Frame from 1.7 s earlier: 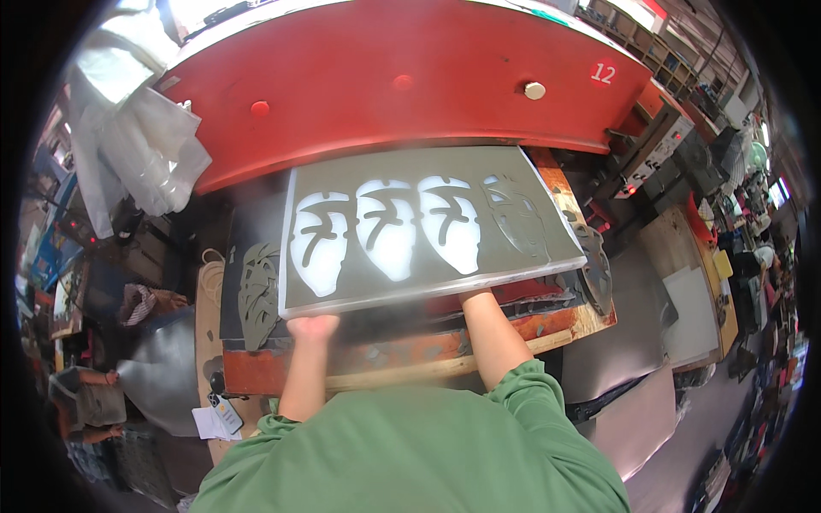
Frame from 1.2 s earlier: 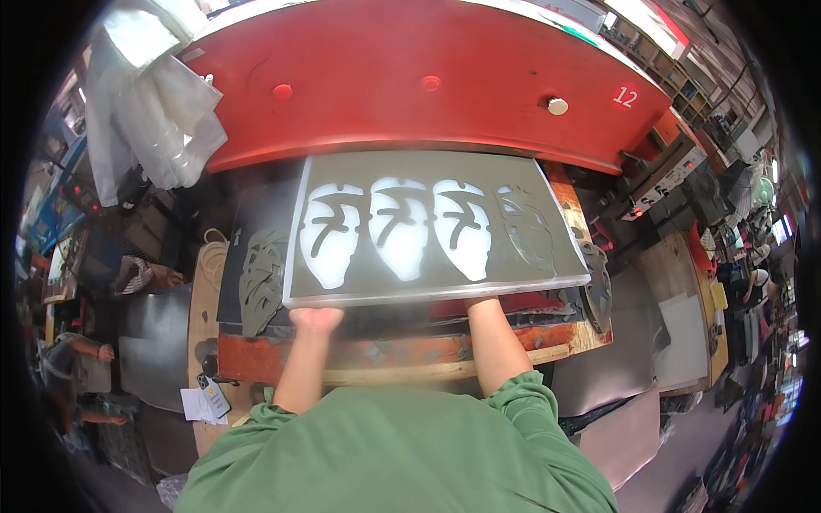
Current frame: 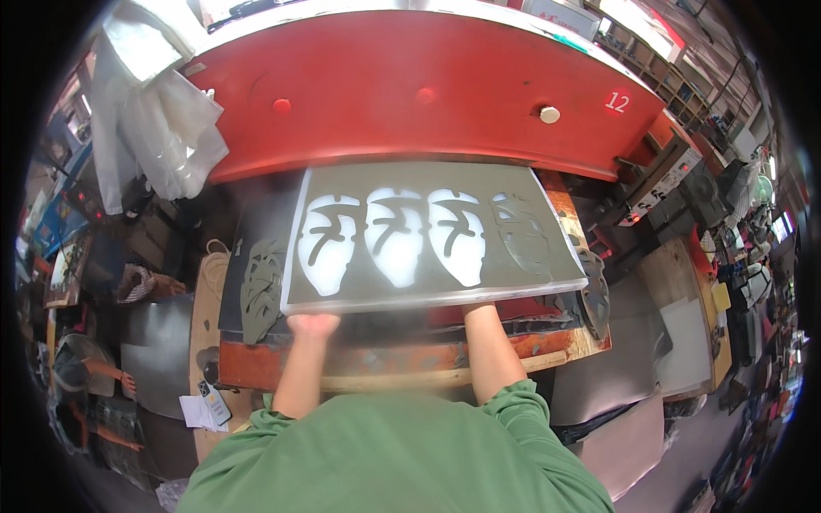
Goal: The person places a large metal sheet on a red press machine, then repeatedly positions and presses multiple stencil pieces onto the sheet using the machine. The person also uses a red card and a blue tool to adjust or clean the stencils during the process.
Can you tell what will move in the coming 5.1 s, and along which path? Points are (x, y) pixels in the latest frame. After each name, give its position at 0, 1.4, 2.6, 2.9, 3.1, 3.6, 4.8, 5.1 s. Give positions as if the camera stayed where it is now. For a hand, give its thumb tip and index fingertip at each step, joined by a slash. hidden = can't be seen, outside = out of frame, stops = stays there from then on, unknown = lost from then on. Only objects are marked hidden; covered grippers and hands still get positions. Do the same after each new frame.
large olive sheet with white cut-outs: (427, 235) (427, 238) (426, 249) stops
left hand: (296, 284)/(310, 262) (296, 287)/(312, 266) (301, 316)/(305, 304) (293, 307)/(311, 326) (305, 306)/(308, 334) (304, 299)/(303, 328) (293, 301)/(288, 319) (362, 341)/(350, 345)

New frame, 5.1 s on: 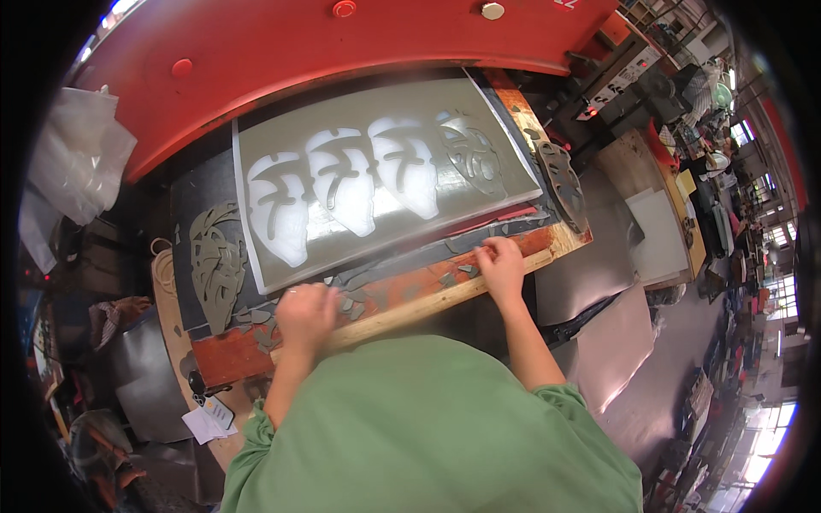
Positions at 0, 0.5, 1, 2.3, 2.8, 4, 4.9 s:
left hand: (333, 291)/(322, 299) (365, 305)/(353, 314) (422, 202)/(394, 169) (418, 207)/(391, 172) (420, 205)/(394, 170) (416, 201)/(396, 171) (452, 195)/(442, 168)
right hand: (478, 249)/(488, 243) (440, 267)/(435, 254) (440, 162)/(449, 131) (436, 123)/(447, 101) (432, 105)/(446, 77) (481, 173)/(491, 149) (487, 159)/(497, 140)

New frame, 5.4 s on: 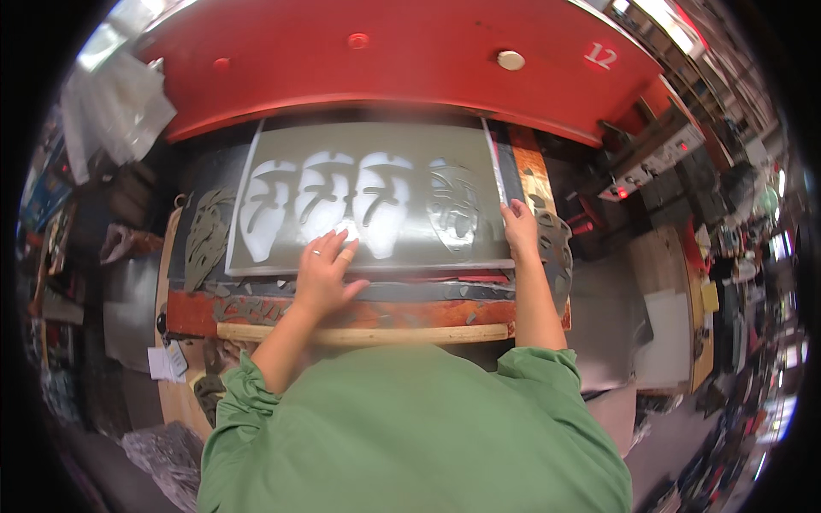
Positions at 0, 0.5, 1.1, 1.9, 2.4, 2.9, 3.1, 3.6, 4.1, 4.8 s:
dark metal cutting die with holes: (555, 260) (555, 260) (543, 254) (572, 260) (555, 272) (555, 281) stops
small olive scrap piece: hidden hidden (539, 201) (539, 201) (532, 204) (538, 211) (534, 214) (492, 184) hidden hidden
left hand: (362, 282)/(356, 243) (428, 270)/(448, 238) (405, 271)/(431, 249) (476, 247)/(482, 230) (526, 211)/(521, 198) (529, 219)/(524, 208) (519, 224)/(514, 206) (471, 223)/(463, 205) (439, 259)/(436, 236) (440, 259)/(437, 240)
right hand: (500, 206)/(512, 201) (508, 284)/(519, 276) (520, 268)/(547, 239) (570, 262)/(576, 239) (541, 306)/(565, 264) (556, 254)/(564, 241) (541, 220)/(540, 211) (495, 181)/(491, 181) (484, 183)/(481, 182) (487, 185)/(480, 182)

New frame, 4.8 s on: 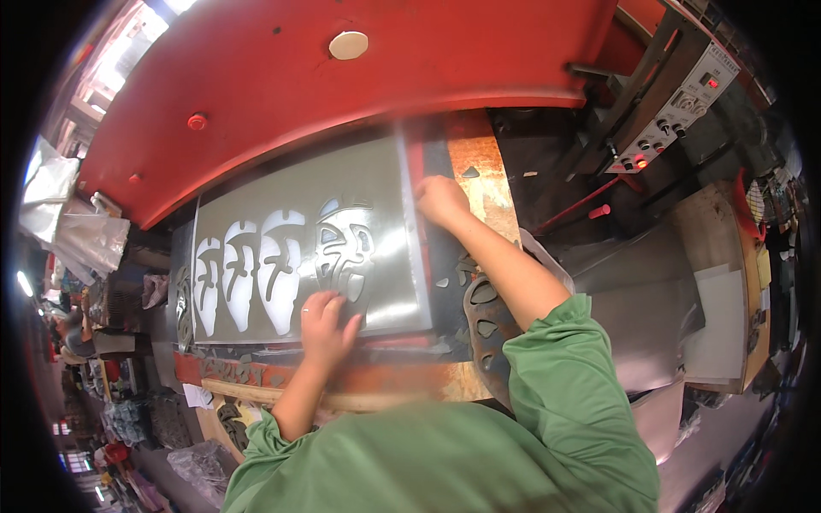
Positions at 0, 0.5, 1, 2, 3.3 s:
small olive scrap piece: hidden (482, 232) (482, 227) (514, 248) hidden
left hand: (355, 317)/(342, 300) (356, 317)/(343, 300) (355, 315)/(343, 299) (353, 314)/(341, 298) (439, 361)/(440, 341)
right hand: (425, 200)/(418, 197) (479, 244)/(477, 227) (481, 243)/(479, 225) (514, 253)/(515, 246) (488, 392)/(541, 346)

